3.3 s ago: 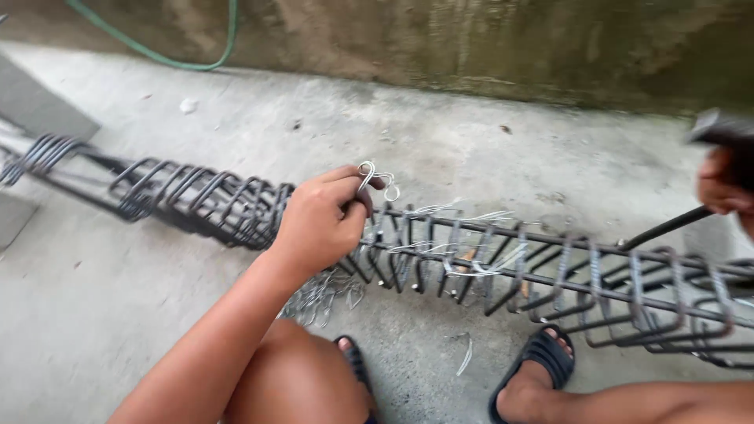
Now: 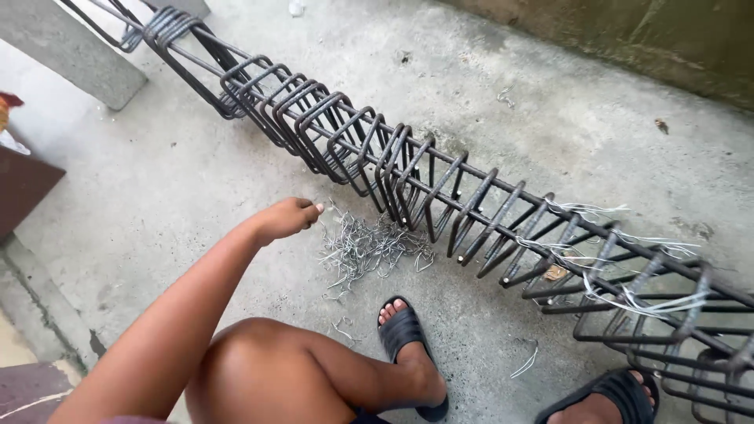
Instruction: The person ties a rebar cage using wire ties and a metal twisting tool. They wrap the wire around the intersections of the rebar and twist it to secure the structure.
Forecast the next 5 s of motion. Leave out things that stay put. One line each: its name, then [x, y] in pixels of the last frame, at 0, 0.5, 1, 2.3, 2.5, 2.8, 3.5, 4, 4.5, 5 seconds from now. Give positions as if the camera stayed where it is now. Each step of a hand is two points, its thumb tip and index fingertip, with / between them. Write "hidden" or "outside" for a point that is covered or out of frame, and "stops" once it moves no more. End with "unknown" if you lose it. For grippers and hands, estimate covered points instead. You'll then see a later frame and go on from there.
bent silver tie wire: [329, 206] [552, 97] outside [749, 51] outside [664, 16] outside outside outside [661, 307]
left hand: [320, 207]/[315, 224] [506, 123]/[521, 134] [631, 20]/[606, 98] [662, 44]/[590, 176] [713, 61]/[603, 183] [613, 21]/[563, 120] [753, 183]/[654, 247] outside/[688, 304] outside/[715, 372] [655, 330]/[592, 316]

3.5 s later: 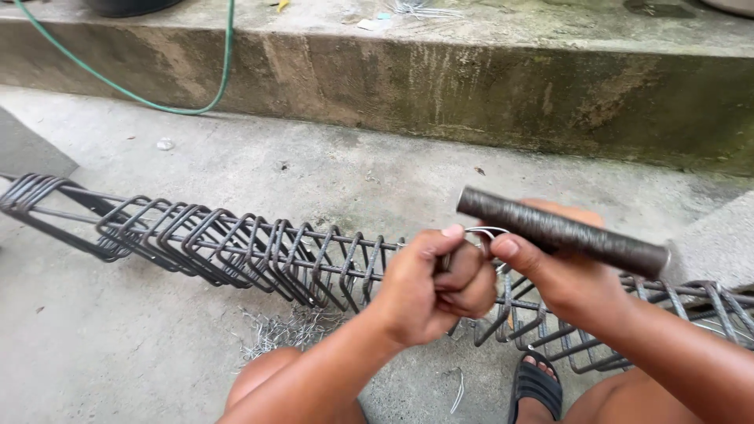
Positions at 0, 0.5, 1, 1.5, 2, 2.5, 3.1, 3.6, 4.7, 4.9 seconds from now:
T-shaped metal twisting tool: [563, 233] [581, 273] [588, 297] [533, 277] [516, 285] [496, 300] [509, 281] [488, 314] [556, 249] [554, 249]
bent silver tie wire: [481, 231] [500, 260] [507, 290] [473, 310] [456, 319] [433, 301] [441, 293] [451, 339] [462, 290] [459, 296]
left hand: [454, 222]/[427, 273] [478, 248]/[453, 302] [484, 289]/[482, 340] [463, 327]/[435, 334] [448, 342]/[424, 351] [427, 317]/[404, 322] [426, 305]/[398, 317] [438, 357]/[409, 362] [444, 288]/[406, 327] [446, 306]/[414, 345]
right hand: [499, 245]/[502, 244] [505, 291]/[504, 270] [515, 306]/[519, 312] [499, 308]/[504, 307] [484, 309]/[508, 326] [457, 313]/[479, 325] [464, 289]/[499, 326] [466, 332]/[506, 347] [509, 270]/[496, 242] [512, 276]/[495, 253]

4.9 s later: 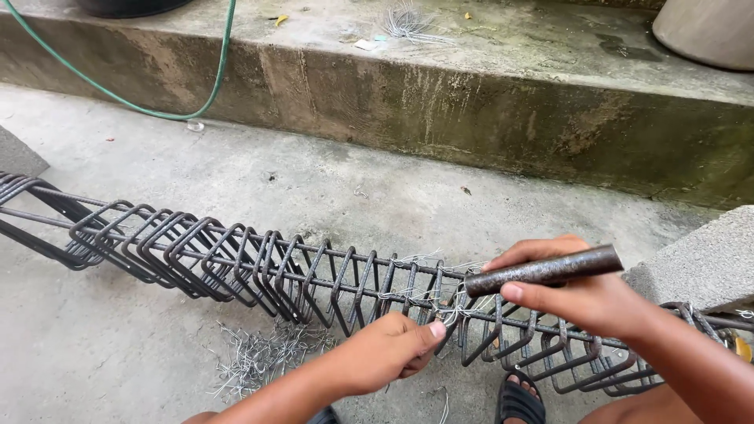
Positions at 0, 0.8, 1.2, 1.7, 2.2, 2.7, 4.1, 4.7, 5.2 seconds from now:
T-shaped metal twisting tool: [543, 271] [528, 298] [530, 274] [536, 278] [554, 333] [543, 318] [514, 300] [531, 273] [560, 283]
bent silver tie wire: [451, 316] [443, 316] [452, 306] [452, 290] [457, 314] [451, 300] hidden [446, 282] [465, 306]
left hand: [438, 326]/[407, 365] [441, 323]/[443, 316] [451, 320]/[452, 292] [452, 304]/[442, 313] [455, 327]/[442, 338] [447, 319]/[435, 321] [427, 314]/[421, 298] [447, 298]/[449, 298] [457, 318]/[464, 323]
right hand: [504, 296]/[486, 274] [492, 319]/[472, 302] [506, 288]/[482, 288] [509, 295]/[482, 285] [510, 344]/[487, 316] [495, 331]/[476, 302] [475, 309]/[464, 298] [492, 284]/[476, 277] [528, 298]/[496, 293]

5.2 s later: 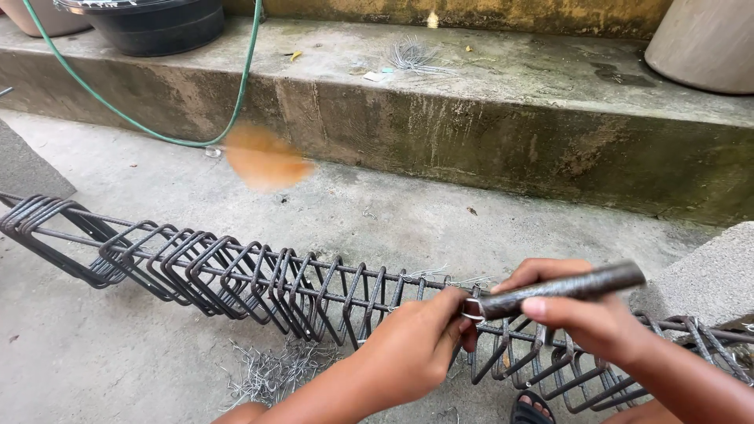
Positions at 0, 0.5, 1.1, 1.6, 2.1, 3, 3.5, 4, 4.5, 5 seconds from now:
T-shaped metal twisting tool: [561, 291] [543, 352] [576, 296] [563, 329] [600, 303] [549, 323] [551, 371] [561, 314] [555, 294] [551, 301]
bent silver tie wire: [471, 311] [460, 301] [486, 325] hidden hidden hidden hidden hidden hidden [512, 352]
left hand: [464, 322]/[470, 327] [456, 318]/[457, 332] [469, 333]/[476, 337] [522, 353]/[529, 368] [576, 355]/[591, 391] [557, 385]/[564, 419] outside [538, 383]/[513, 381] [524, 341]/[508, 350] [492, 363]/[481, 374]
right hand: [530, 305]/[501, 301] [502, 335]/[490, 302] [550, 317]/[511, 305] [516, 316]/[507, 278] [555, 290]/[556, 249] [518, 320]/[503, 285] [510, 395]/[483, 377] [520, 319]/[500, 280] [520, 294]/[505, 254] [515, 310]/[499, 274]

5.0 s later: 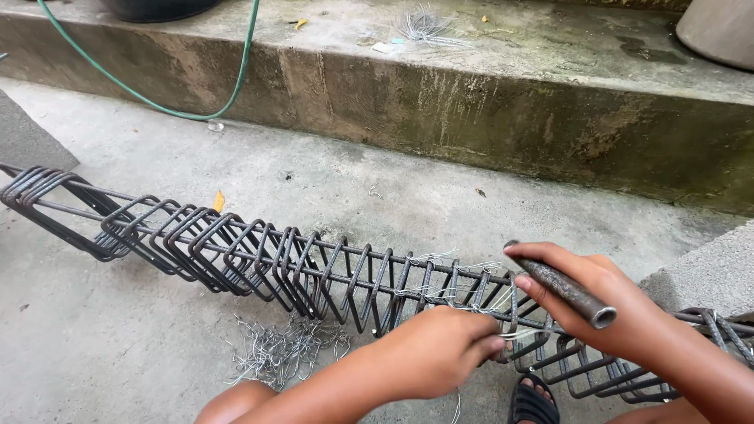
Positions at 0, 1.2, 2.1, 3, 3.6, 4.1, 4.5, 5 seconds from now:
T-shaped metal twisting tool: [560, 284] outside [395, 365] [371, 361] [379, 358] [379, 354] [373, 358] [373, 357]
bent silver tie wire: [517, 334] [287, 375] [355, 359] [353, 375] stops
left hand: [496, 345]/[483, 356] [270, 376]/[273, 388] [330, 370]/[338, 371] [329, 399]/[337, 384] [328, 385]/[336, 386] [330, 385]/[331, 389] [329, 385]/[332, 389] [331, 391]/[332, 390]
right hand: [521, 292]/[506, 255] outside [421, 394]/[434, 412] [397, 386]/[411, 403] [400, 383]/[413, 401] stops

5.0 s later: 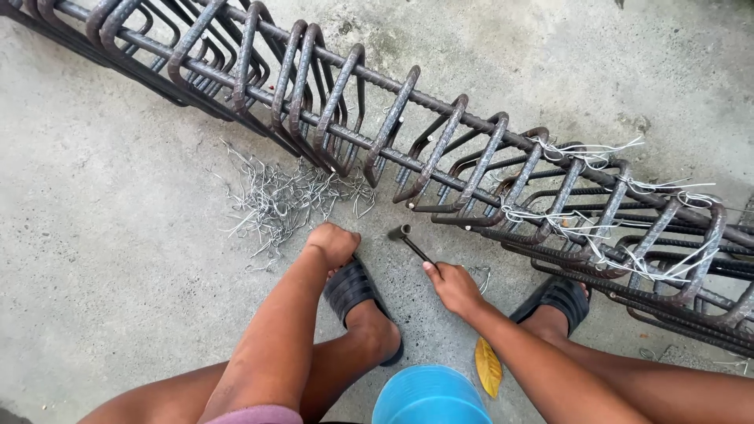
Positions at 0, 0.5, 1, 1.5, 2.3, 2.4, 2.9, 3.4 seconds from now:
T-shaped metal twisting tool: [401, 232] [409, 228] [392, 239] [391, 236] [441, 227] [442, 230] [430, 243] [412, 258]
bent silver tie wire: [371, 238] [370, 240] [373, 242] [372, 239] [382, 233] [384, 233] [391, 229] [361, 215]
left hand: [345, 248]/[347, 245] [346, 255]/[347, 244] [348, 255]/[347, 246] [348, 257]/[349, 246] [395, 245]/[394, 243] [392, 245]/[391, 245] [375, 239]/[377, 236] [372, 223]/[373, 226]
right hand: [430, 265]/[439, 286] [431, 262]/[439, 279] [427, 267]/[437, 283] [425, 266]/[437, 282] [468, 271]/[471, 273] [469, 271]/[472, 273] [463, 281]/[464, 280] [446, 288]/[455, 292]

